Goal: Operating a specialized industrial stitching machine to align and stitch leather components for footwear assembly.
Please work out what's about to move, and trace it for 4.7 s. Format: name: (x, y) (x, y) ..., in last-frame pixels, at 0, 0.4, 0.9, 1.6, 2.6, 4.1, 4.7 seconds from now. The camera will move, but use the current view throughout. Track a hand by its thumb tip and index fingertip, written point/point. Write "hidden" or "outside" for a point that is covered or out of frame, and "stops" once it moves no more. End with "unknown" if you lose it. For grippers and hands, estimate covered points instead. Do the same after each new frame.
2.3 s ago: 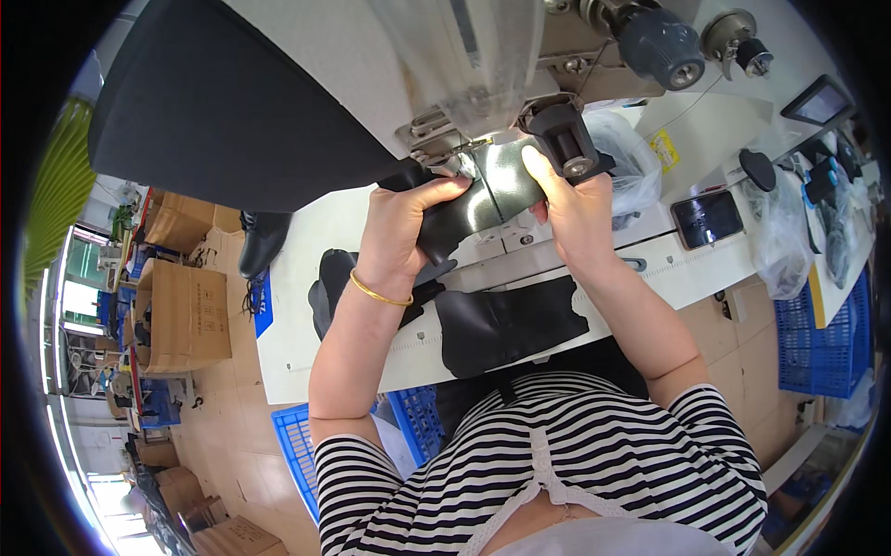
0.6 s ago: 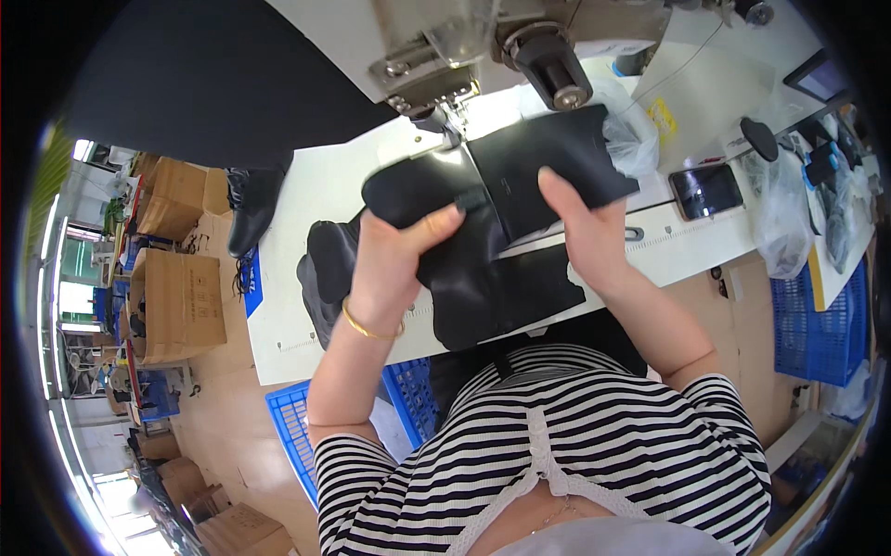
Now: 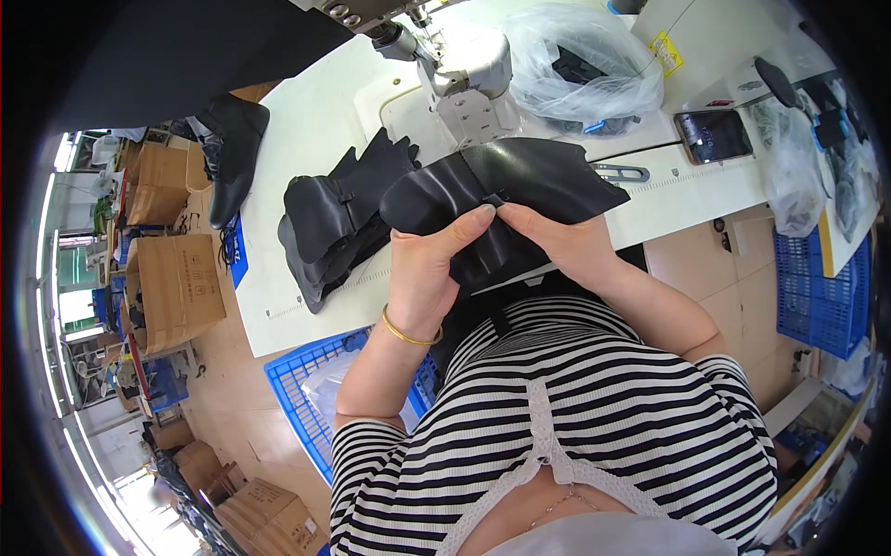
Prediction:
black leather shoe panel: (490, 195) (487, 195) (488, 198) (490, 195) (489, 189) (453, 122) (450, 84)
left hand: (486, 211)/(474, 180) (484, 212)/(467, 177) (481, 210)/(465, 179) (489, 213)/(474, 179) (484, 208)/(467, 173) (438, 131)/(425, 99) (421, 70)/(419, 63)
right hand: (508, 210)/(504, 182) (506, 216)/(503, 184) (509, 210)/(505, 185) (512, 215)/(508, 182) (518, 203)/(514, 176) (527, 94)/(521, 108) (511, 36)/(500, 37)

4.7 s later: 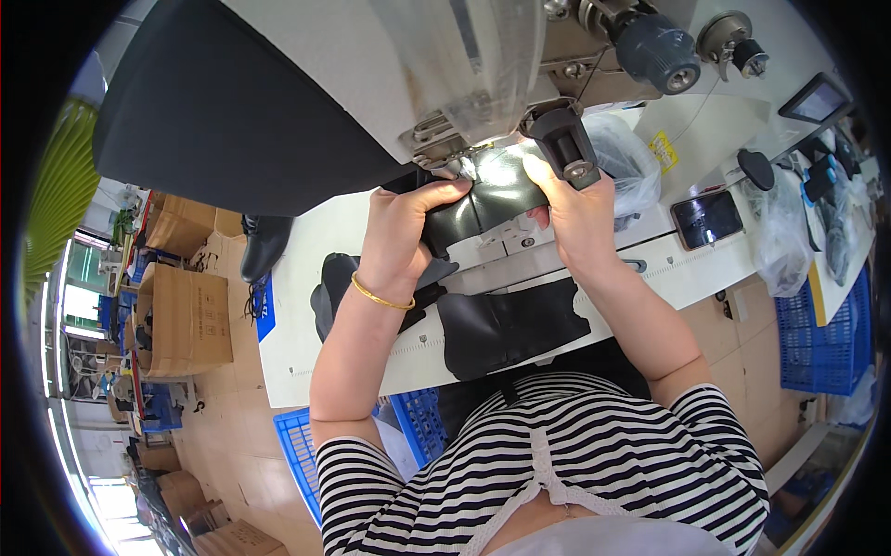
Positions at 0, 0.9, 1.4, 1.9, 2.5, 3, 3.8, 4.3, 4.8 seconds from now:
black leather shoe panel: (483, 199) (486, 194) (485, 192) (484, 179) (474, 194) (414, 276) (373, 280) stops
left hand: (460, 184)/(458, 177) (460, 185)/(455, 175) (455, 184)/(455, 170) (449, 179)/(453, 172) (432, 188)/(431, 171) (367, 281)/(362, 268) (451, 326)/(429, 311) (480, 327)/(451, 310) (466, 307)/(455, 305)
right hand: (534, 158)/(524, 156) (532, 159)/(524, 162) (533, 158)/(526, 165) (528, 153)/(522, 162) (533, 171)/(524, 179) (462, 263)/(467, 270) unknown

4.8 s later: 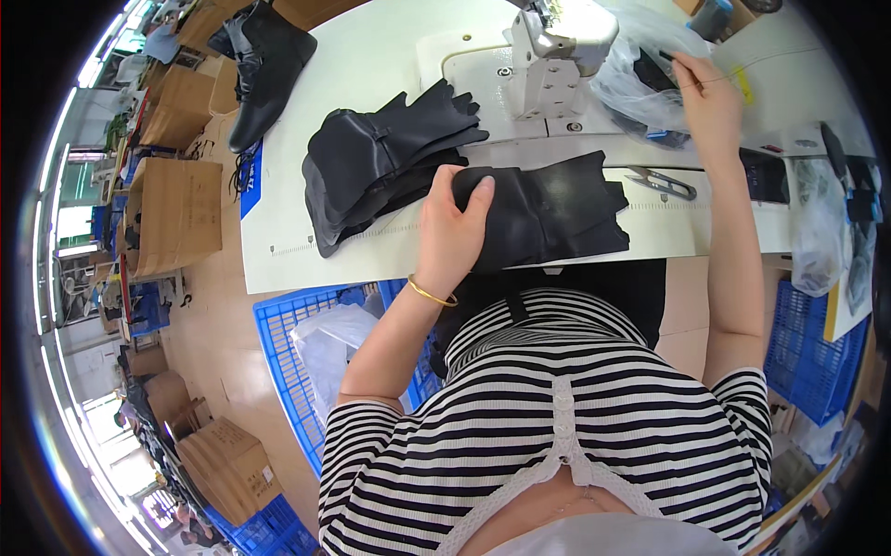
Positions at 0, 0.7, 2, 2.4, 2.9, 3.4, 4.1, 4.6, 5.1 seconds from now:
black leather shoe panel: (529, 208) (516, 205) (548, 203) (507, 265) (501, 245) (530, 239) (541, 249) (522, 183) (515, 200)
small black strap: (667, 57) (533, 209) (572, 214) (574, 211) (576, 207) (578, 202) hidden hidden hidden
left hand: (491, 183)/(476, 180) (525, 211)/(520, 207) (555, 214)/(549, 180) (510, 240)/(526, 237) (518, 229)/(535, 223) (540, 230)/(561, 214) (554, 240)/(573, 223) (531, 183)/(521, 166) (561, 196)/(545, 165)
right hand: (676, 66)/(676, 56) (540, 211)/(548, 214) (590, 208)/(587, 191) (646, 239)/(643, 235) (568, 252)/(568, 220) (595, 207)/(608, 202) (603, 232)/(614, 217) (737, 200)/(739, 207) (583, 306)/(567, 266)

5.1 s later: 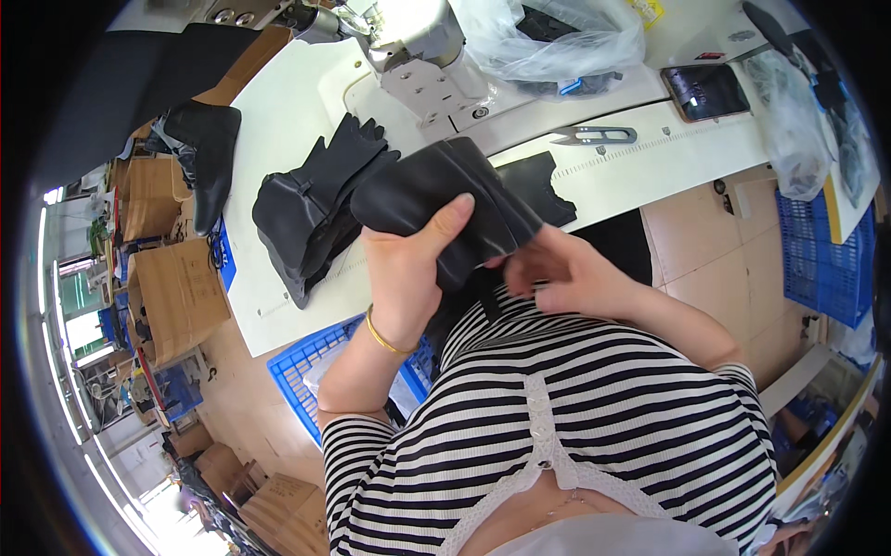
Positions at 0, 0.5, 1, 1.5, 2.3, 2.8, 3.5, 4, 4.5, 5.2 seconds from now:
black leather shoe panel: (459, 202) (479, 203) (489, 199) (495, 200) (499, 202) (498, 197) (499, 196) (490, 184) (407, 119) (394, 55)
left hand: (462, 198)/(442, 171) (472, 213)/(453, 187) (482, 212)/(464, 182) (474, 204)/(465, 181) (488, 212)/(471, 183) (475, 200)/(467, 178) (495, 212)/(478, 185) (473, 197)/(455, 166) (387, 136)/(370, 103) (361, 50)/(361, 40)
right hand: (528, 298)/(504, 261) (501, 211)/(493, 188) (509, 213)/(503, 186) (513, 212)/(510, 186) (522, 207)/(520, 189) (514, 211)/(510, 182) (513, 215)/(510, 186) (539, 168)/(531, 150) (486, 89)/(476, 83) outside/(453, 16)

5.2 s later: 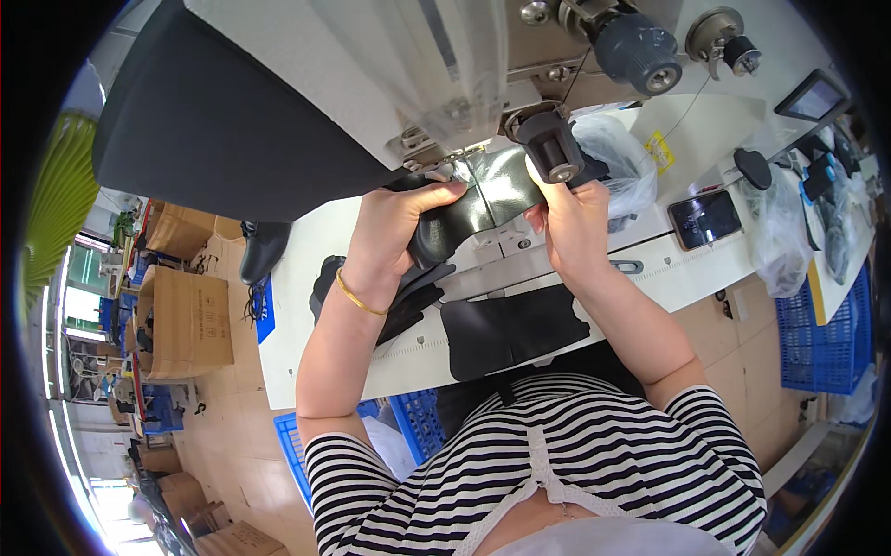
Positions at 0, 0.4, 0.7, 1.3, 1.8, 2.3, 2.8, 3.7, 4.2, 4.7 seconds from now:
black leather shoe panel: (480, 197) (482, 197) (482, 195) (482, 196) (482, 189) (482, 190) (499, 267) (499, 281) stops
small black strap: hidden hidden hidden hidden hidden hidden (481, 278) (500, 288) (508, 291) (507, 295)
left hand: (457, 186)/(454, 175) (456, 188)/(454, 173) (456, 186)/(453, 179) (452, 191)/(451, 174) (447, 184)/(449, 177) (447, 200)/(447, 184) (479, 283)/(472, 251) (495, 297)/(482, 266) stops
right hand: (536, 157)/(526, 174) (537, 156)/(524, 170) (536, 154)/(525, 167) (535, 156)/(523, 169) (531, 150)/(519, 164) (533, 155)/(522, 172) (519, 275)/(514, 259) (517, 297)/(514, 272) (520, 293)/(519, 278) (521, 296)/(520, 279)

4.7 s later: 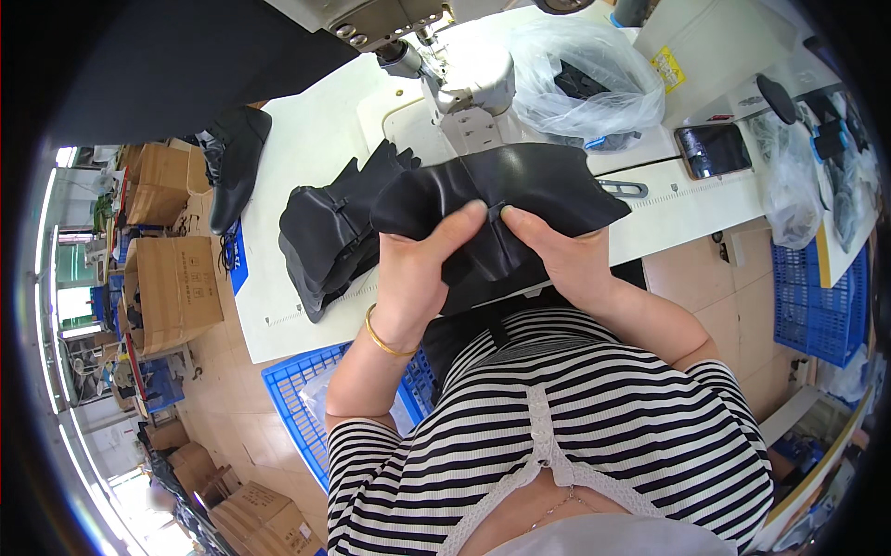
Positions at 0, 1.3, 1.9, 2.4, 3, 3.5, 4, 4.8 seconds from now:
black leather shoe panel: (491, 199) (460, 138) (458, 97) (457, 96) (458, 92) (453, 91) (444, 163) (332, 213)
small black strap: (494, 211) (453, 144) hidden hidden hidden hidden (442, 170) (327, 210)
left hand: (480, 215)/(465, 182) (437, 145)/(429, 111) (425, 82)/(417, 77) (423, 83)/(421, 74) (417, 84)/(416, 69) (412, 80)/(419, 72) (383, 153)/(389, 139) (262, 231)/(248, 234)
right hand: (511, 213)/(510, 193) (538, 102)/(524, 117) (527, 49)/(513, 58) (526, 49)/(512, 58) (524, 40)/(509, 48) (523, 45)/(511, 53) (527, 140)/(521, 152) (562, 112)/(557, 103)

